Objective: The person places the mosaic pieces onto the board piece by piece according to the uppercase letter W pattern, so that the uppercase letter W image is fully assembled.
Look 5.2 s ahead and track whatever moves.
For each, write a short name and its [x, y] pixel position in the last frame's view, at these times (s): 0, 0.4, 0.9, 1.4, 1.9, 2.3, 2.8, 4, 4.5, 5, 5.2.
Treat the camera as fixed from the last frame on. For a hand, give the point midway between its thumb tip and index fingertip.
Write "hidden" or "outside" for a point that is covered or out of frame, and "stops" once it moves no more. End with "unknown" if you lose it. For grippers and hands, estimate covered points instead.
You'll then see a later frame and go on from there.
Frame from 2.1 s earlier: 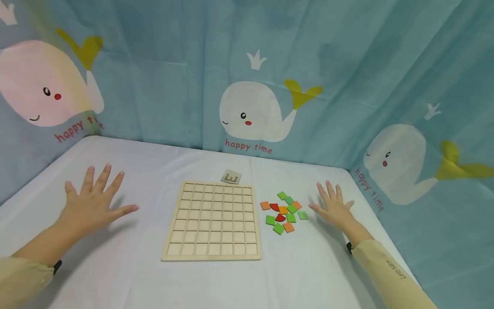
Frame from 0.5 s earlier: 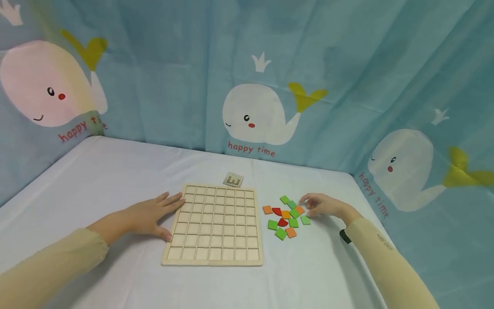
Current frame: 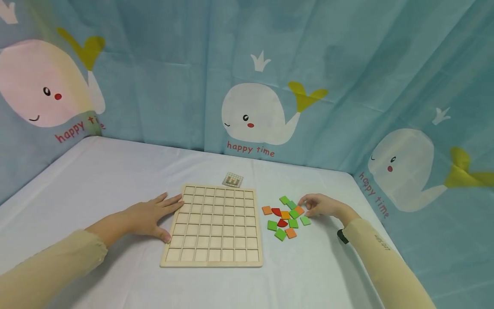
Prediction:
light green square tile: [306, 221] [306, 221] [306, 221] [306, 221] [305, 221] [304, 220] [302, 214] [277, 205] [269, 208] [257, 210] [254, 210]
right hand: [298, 211] [297, 212] [297, 212] [299, 221] [302, 224] [301, 223] [297, 218] [274, 208] [264, 212] [253, 213] [250, 213]

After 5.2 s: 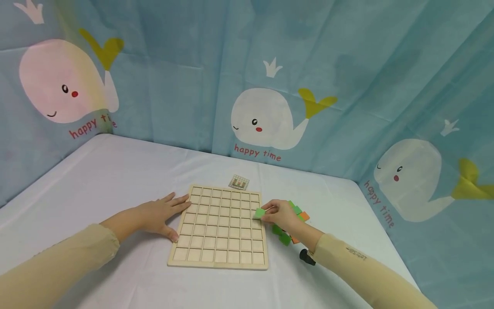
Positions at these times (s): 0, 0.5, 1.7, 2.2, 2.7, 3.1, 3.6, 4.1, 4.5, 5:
light green square tile: [259, 213] [253, 212] [245, 213] stops
right hand: [256, 216] [248, 213] [241, 214] [246, 211] [267, 196] [281, 198] [297, 207] [301, 218] stops

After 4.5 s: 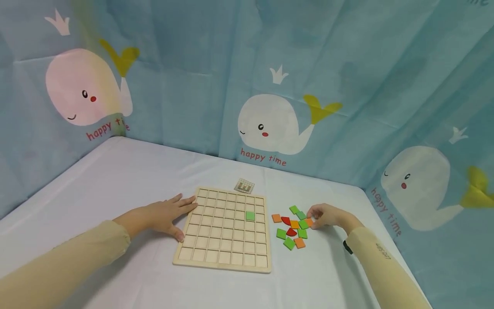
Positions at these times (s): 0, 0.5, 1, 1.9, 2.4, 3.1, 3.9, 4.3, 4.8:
orange square tile: [309, 222] [309, 219] [312, 207] [301, 206] [288, 211] [270, 220] [254, 222] [252, 224] [251, 225]
right hand: [306, 226] [306, 223] [308, 211] [297, 207] [284, 213] [265, 218] [249, 220] [246, 223] [245, 225]

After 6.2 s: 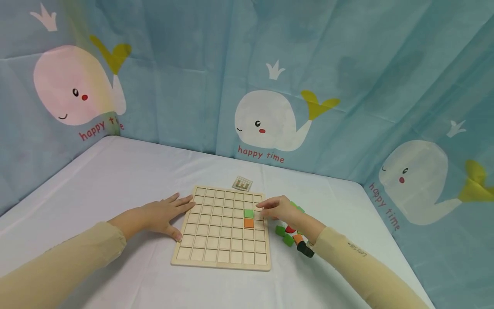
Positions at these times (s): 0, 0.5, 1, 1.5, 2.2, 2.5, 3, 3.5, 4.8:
right hand: [254, 211] [269, 202] [281, 197] [287, 202] [288, 206] [288, 206] [290, 206] [291, 206] [288, 196]

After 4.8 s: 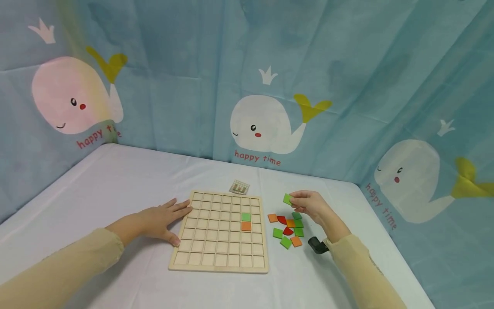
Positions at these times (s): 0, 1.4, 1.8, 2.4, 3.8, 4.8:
green square tile: [288, 199] [267, 210] [259, 221] [249, 233] [246, 237] [246, 237]
right hand: [285, 199] [265, 210] [256, 221] [245, 234] [259, 222] [276, 214]

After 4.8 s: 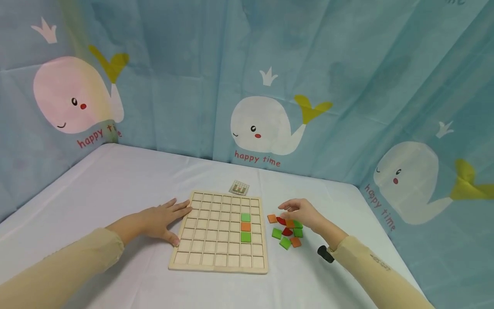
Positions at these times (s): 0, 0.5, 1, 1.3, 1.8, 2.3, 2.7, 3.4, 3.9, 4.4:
red quarter-circle tile: [281, 221] [281, 221] [280, 217] [281, 214] [275, 212] [268, 223] [260, 233] [249, 248] [246, 248] [244, 248]
right hand: [276, 214] [274, 220] [275, 221] [275, 218] [271, 212] [263, 225] [256, 233] [245, 248] [241, 248] [239, 249]

